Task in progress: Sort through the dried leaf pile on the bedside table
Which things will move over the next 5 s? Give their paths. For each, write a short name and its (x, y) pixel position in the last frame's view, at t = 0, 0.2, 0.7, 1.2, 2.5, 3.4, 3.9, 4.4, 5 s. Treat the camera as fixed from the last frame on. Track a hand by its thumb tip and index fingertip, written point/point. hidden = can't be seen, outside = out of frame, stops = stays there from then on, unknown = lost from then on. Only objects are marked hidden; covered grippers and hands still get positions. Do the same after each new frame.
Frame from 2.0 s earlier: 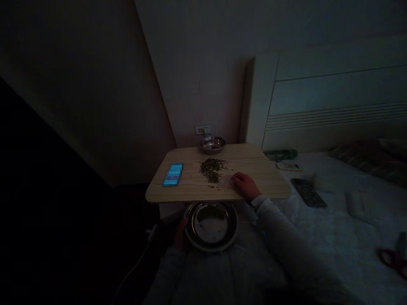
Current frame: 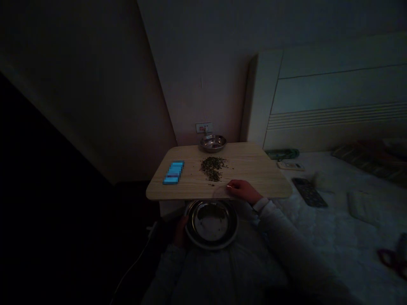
clear plastic scraper: (221, 191) (221, 191) (224, 181) (224, 181) (222, 180) (220, 181) (217, 185) (216, 189) (217, 194)
right hand: (227, 189)/(228, 192) (228, 186)/(229, 191) (230, 178)/(229, 181) (230, 179)/(229, 182) (228, 177)/(226, 181) (228, 179)/(225, 182) (226, 182)/(223, 183) (225, 185)/(222, 187) (225, 190)/(221, 190)

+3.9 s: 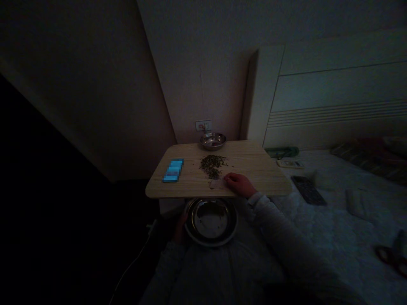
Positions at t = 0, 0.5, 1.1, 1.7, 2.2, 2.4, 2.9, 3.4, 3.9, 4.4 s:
clear plastic scraper: (217, 183) (216, 187) (217, 192) (221, 177) (217, 178) (216, 178) (214, 180) (215, 181) (213, 180) (210, 182)
right hand: (226, 180)/(223, 181) (224, 183)/(222, 185) (224, 187)/(221, 188) (226, 175)/(224, 179) (223, 176)/(222, 179) (222, 177)/(220, 179) (221, 178)/(218, 179) (223, 180)/(221, 181) (220, 177)/(220, 181) (216, 179)/(213, 179)

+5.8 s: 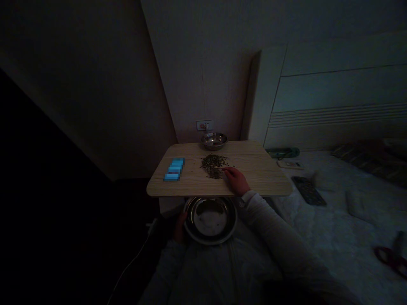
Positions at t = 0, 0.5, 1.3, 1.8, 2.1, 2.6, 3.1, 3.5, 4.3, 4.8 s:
right hand: (224, 171)/(221, 171) (223, 172)/(219, 172) (223, 173)/(219, 172) (223, 173)/(219, 172) (223, 172)/(220, 172) (223, 172)/(220, 172) (222, 172)/(218, 172) (221, 173)/(217, 172) (218, 174)/(214, 174) (217, 176)/(214, 175)

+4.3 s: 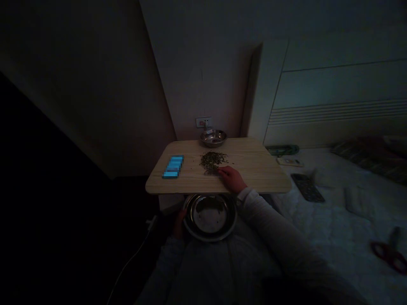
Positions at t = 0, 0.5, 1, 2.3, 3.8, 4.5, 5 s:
clear plastic scraper: (212, 170) (211, 173) (219, 170) (223, 181) (248, 164) (255, 171) (244, 161)
right hand: (218, 172)/(214, 171) (217, 173)/(213, 173) (223, 168)/(220, 168) (227, 183)/(228, 184) (254, 165)/(253, 166) (265, 173)/(262, 175) (253, 161)/(251, 163)

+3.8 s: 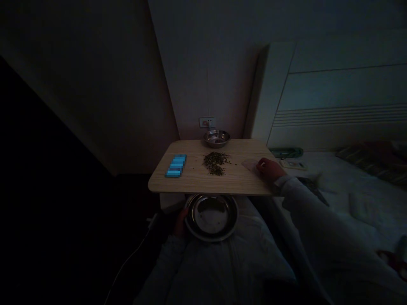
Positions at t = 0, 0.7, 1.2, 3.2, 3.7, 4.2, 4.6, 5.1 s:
clear plastic scraper: (251, 165) (258, 173) (247, 163) (227, 168) (221, 169) (220, 170) stops
right hand: (257, 166)/(256, 167) (268, 175)/(265, 177) (256, 163)/(254, 165) (231, 164)/(229, 166) (227, 167)/(224, 168) (227, 168)/(224, 170) (225, 170)/(222, 172) (226, 171)/(222, 172)

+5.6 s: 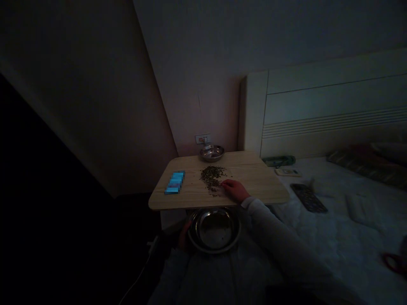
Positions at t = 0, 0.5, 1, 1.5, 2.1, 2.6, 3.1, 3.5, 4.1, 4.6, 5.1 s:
clear plastic scraper: (215, 189) (216, 189) (215, 191) (214, 192) (214, 191) (214, 191) (213, 195) (213, 197) (226, 182) (219, 183) (218, 185)
right hand: (221, 185)/(219, 187) (222, 185)/(220, 187) (221, 187)/(218, 189) (220, 188)/(218, 189) (220, 189)/(218, 187) (223, 189)/(218, 186) (222, 191)/(218, 189) (222, 193)/(218, 192) (231, 179)/(227, 178) (225, 182)/(223, 178) (224, 185)/(221, 182)

